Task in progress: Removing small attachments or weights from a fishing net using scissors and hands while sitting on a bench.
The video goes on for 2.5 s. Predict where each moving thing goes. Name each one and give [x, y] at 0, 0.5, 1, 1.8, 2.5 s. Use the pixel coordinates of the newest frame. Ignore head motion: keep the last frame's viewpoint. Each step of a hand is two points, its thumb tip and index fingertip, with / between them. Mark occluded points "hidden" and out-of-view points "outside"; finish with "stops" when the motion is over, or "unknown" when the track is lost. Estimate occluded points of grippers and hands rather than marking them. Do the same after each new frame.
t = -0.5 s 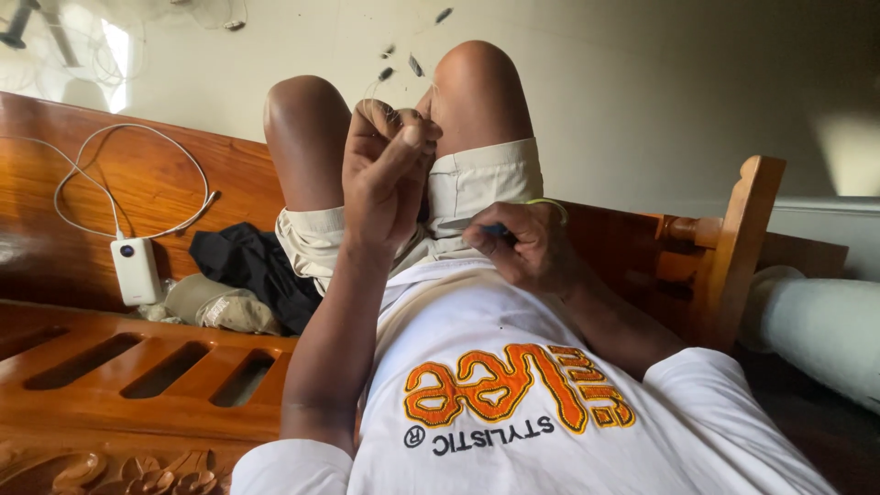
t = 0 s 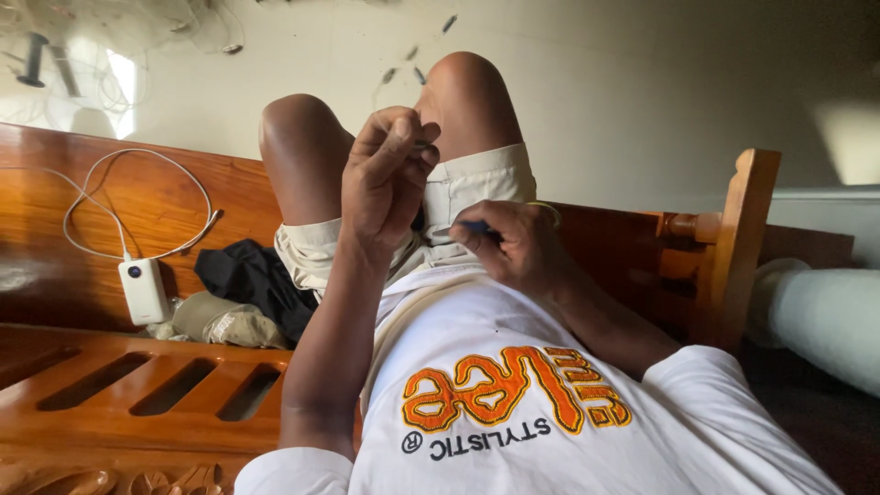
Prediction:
slim dark blue pointed tool: [476, 227] [474, 180] [457, 129] [388, 387] hidden
fishing net line with small weights: [395, 110] [368, 117] [377, 120] [386, 130] [365, 130]
left hand: [405, 123]/[409, 119] [362, 137]/[362, 132] [404, 144]/[383, 135] [425, 162]/[395, 152] [386, 165]/[366, 150]
right hand: [455, 228]/[455, 228] [474, 169]/[474, 190] [444, 122]/[445, 119] [396, 359]/[386, 360] [484, 177]/[465, 160]

